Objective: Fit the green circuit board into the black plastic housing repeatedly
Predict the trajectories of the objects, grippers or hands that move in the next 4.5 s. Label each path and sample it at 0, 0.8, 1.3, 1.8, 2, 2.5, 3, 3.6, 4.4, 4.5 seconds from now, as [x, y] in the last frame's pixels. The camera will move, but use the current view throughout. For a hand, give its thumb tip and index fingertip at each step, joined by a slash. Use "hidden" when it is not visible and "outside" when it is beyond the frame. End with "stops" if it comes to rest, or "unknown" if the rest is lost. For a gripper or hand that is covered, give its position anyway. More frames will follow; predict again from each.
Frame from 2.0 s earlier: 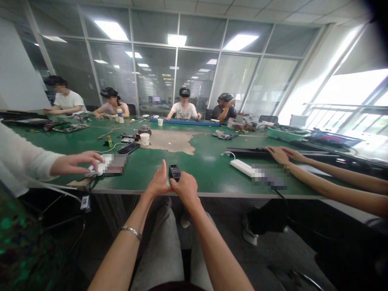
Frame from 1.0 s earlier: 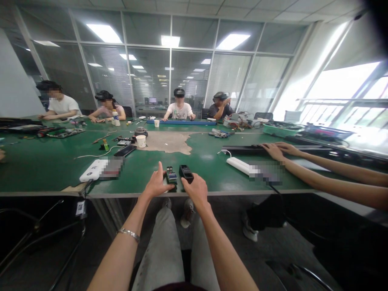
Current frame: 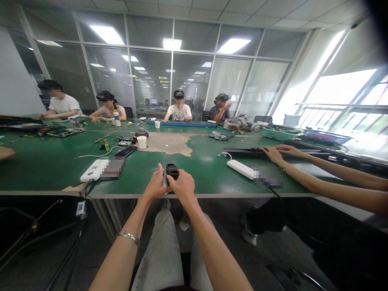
black plastic housing: [172, 171] [173, 174] [187, 176] [186, 176] [187, 173] [174, 170] [172, 175] [182, 167] [188, 176] [189, 176]
left hand: [172, 187]/[160, 163] [170, 190]/[167, 169] [175, 189]/[169, 171] unknown
right hand: [171, 175]/[178, 175] [170, 179]/[176, 179] [185, 179]/[190, 180] [186, 182]/[192, 178] [186, 176]/[189, 175] [172, 174]/[178, 174] [168, 182]/[177, 179] [181, 173]/[186, 169] [188, 181]/[193, 178] [189, 179]/[193, 177]

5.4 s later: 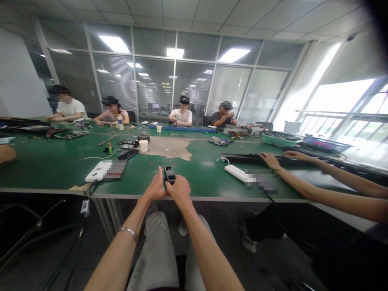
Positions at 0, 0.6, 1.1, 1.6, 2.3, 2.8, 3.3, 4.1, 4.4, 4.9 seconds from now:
black plastic housing: [170, 175] [170, 175] [186, 176] [186, 180] [176, 176] [172, 179] [173, 178] [189, 181] [189, 182] [177, 174]
right hand: [170, 182]/[175, 180] [169, 181]/[174, 181] [184, 178]/[188, 179] [184, 186]/[192, 181] [174, 178]/[179, 179] [172, 185]/[177, 183] [172, 182]/[176, 182] [187, 186]/[193, 184] [187, 188]/[195, 183] [175, 176]/[181, 177]

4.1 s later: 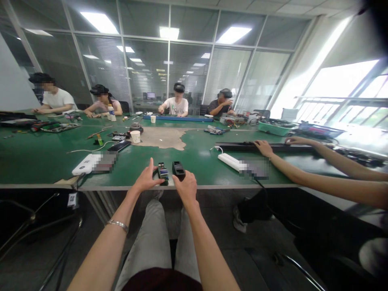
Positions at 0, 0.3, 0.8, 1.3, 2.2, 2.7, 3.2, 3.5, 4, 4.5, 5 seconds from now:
black plastic housing: [179, 171] [179, 171] [166, 164] [163, 166] [163, 169] [177, 168] [177, 171] [176, 165] [163, 164] [161, 170] [161, 164]
right hand: [176, 176]/[183, 173] [176, 177]/[185, 172] [163, 166]/[170, 166] [161, 171]/[168, 170] [160, 173]/[166, 173] [176, 172]/[180, 171] [175, 176]/[183, 172] [175, 169]/[180, 168] [162, 167]/[168, 166] [159, 176]/[167, 175] [160, 168]/[166, 166]

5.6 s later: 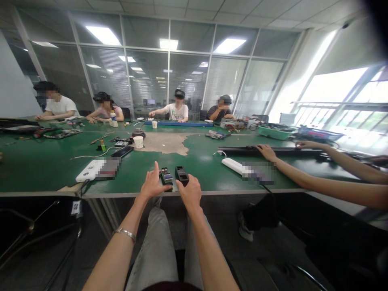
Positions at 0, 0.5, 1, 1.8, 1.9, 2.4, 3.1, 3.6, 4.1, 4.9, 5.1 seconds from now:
black plastic housing: [182, 175] [180, 170] [169, 169] [166, 173] [166, 171] [182, 173] [179, 171] [167, 170] [166, 174] [180, 170] [180, 175]
left hand: [171, 187]/[156, 162] [169, 187]/[156, 162] [168, 186]/[155, 162] [165, 184]/[156, 162] [166, 184]/[156, 162] [171, 186]/[156, 162] [167, 185]/[155, 162] [166, 185]/[155, 162] [163, 183]/[157, 163] [168, 186]/[156, 162] [168, 186]/[156, 163]
right hand: [180, 181]/[188, 176] [179, 175]/[182, 174] [166, 172]/[172, 173] [165, 177]/[170, 176] [166, 175]/[170, 174] [181, 178]/[186, 176] [177, 176]/[182, 175] [164, 174]/[171, 174] [163, 182]/[173, 178] [178, 175]/[183, 175] [178, 181]/[184, 179]

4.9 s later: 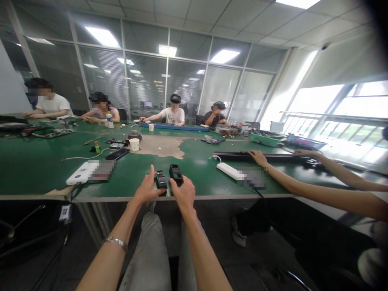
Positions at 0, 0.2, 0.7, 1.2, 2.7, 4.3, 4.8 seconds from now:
black plastic housing: [176, 174] [176, 179] [176, 179] [168, 170] [162, 173] [175, 174] [177, 179]
right hand: [174, 179]/[179, 179] [174, 185]/[180, 183] [173, 185]/[180, 183] [166, 174]/[171, 174] [158, 179]/[167, 180] [175, 178]/[180, 179] [174, 185]/[187, 180]

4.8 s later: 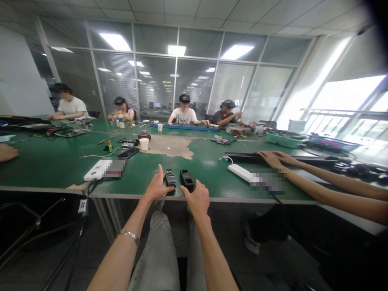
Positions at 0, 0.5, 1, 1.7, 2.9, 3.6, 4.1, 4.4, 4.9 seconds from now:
black plastic housing: [187, 179] [178, 171] [171, 171] [170, 177] [184, 179] [178, 171] [171, 172] [170, 173] [171, 177]
right hand: [184, 186]/[197, 181] [177, 175]/[182, 174] [168, 175]/[176, 176] [167, 183]/[177, 181] [180, 184]/[194, 179] [178, 173]/[182, 177] [170, 174]/[177, 176] [169, 177]/[176, 179] [168, 183]/[177, 181]

